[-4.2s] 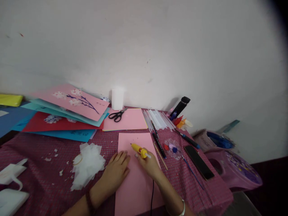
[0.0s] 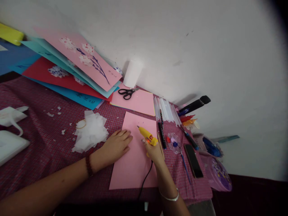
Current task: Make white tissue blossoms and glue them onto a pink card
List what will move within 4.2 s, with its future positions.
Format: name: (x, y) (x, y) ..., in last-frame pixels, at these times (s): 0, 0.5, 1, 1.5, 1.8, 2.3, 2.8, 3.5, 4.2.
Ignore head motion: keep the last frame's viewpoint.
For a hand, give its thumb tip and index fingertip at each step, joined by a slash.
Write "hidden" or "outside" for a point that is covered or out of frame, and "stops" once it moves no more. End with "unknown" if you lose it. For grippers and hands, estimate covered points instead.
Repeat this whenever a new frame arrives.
yellow hot glue gun: hidden (147, 135) (147, 134) (147, 134) (148, 134) (147, 136) (152, 131) (160, 148) (102, 143)
left hand: (128, 146)/(133, 138) (128, 146)/(133, 138) (129, 147)/(133, 138) (129, 147)/(133, 138) (129, 147)/(133, 138) (128, 146)/(133, 138) (128, 146)/(133, 138) (140, 168)/(139, 168) (106, 183)/(97, 187)

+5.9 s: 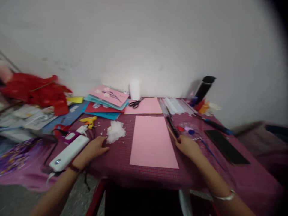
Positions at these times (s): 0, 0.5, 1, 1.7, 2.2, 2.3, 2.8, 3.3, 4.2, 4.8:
thin wooden stick: (172, 133) (168, 130) (162, 127) (158, 131) (145, 123) (145, 123) (146, 128) (150, 127) (151, 128) (152, 129)
small white tissue piece: hidden hidden hidden hidden (135, 124) (138, 125) (139, 131) (144, 134) stops
left hand: (106, 148)/(105, 142) (107, 140)/(106, 142) (109, 126)/(108, 126) (111, 123)/(114, 118) (134, 127)/(137, 120) (137, 129)/(139, 121) (139, 131)/(136, 132) (142, 134)/(141, 135) (141, 135)/(143, 136) (144, 133)/(143, 136)

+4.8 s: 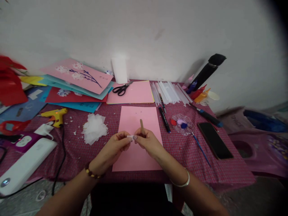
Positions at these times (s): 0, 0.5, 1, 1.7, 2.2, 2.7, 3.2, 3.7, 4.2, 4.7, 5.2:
thin wooden stick: (143, 128) (153, 108) (142, 100) (141, 101) (141, 101) (140, 102) (139, 103) (138, 104) (142, 102) (140, 103) (139, 103)
small white tissue piece: (131, 138) (131, 110) (131, 110) (132, 112) (132, 113) (132, 113) (133, 115) stops
left hand: (132, 137)/(129, 140) (127, 109)/(127, 112) (129, 112)/(131, 114) (130, 112)/(132, 115) (131, 113)/(133, 114) (131, 113)/(132, 115) (131, 114)/(132, 115) (131, 114)/(133, 115) (131, 114)/(132, 116) (131, 114)/(132, 115) (130, 111)/(131, 112)
right hand: (134, 136)/(136, 136) (154, 103)/(149, 109) (142, 97)/(141, 100) (141, 99)/(139, 101) (140, 99)/(139, 102) (140, 100)/(139, 103) (139, 101)/(139, 103) (138, 101)/(138, 104) (142, 100)/(141, 102) (140, 100)/(140, 103) (139, 101)/(139, 104)

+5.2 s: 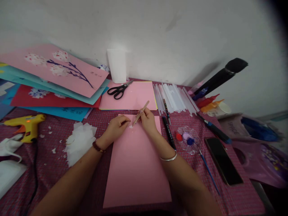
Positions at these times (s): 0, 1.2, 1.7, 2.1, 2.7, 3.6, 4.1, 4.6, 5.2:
thin wooden stick: (141, 113) (156, 128) (154, 134) (159, 126) (162, 120) (149, 118) (149, 118) (147, 118) (152, 119)
small white tissue piece: hidden (74, 132) (94, 135) (140, 117) (138, 110) (138, 124) (137, 127) (136, 127) (135, 128)
left hand: (128, 123)/(130, 124) (74, 131)/(73, 134) (91, 134)/(87, 135) (139, 116)/(136, 118) (136, 111)/(135, 112) (136, 125)/(135, 127) (136, 125)/(133, 128) unknown
right hand: (140, 111)/(140, 114) (155, 126)/(154, 126) (154, 131)/(152, 132) (161, 123)/(157, 123) (163, 118)/(160, 119) (151, 114)/(149, 116) (150, 114)/(148, 116) (147, 115)/(146, 117) (153, 114)/(151, 116)

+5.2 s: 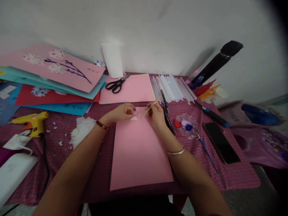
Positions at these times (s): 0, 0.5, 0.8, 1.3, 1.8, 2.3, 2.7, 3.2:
left hand: (133, 116)/(132, 118) (134, 116)/(132, 118) (134, 116)/(133, 118) (133, 110)/(133, 113) (66, 127)/(70, 125) (79, 123)/(78, 121) (69, 120)/(67, 122) (78, 122)/(78, 123)

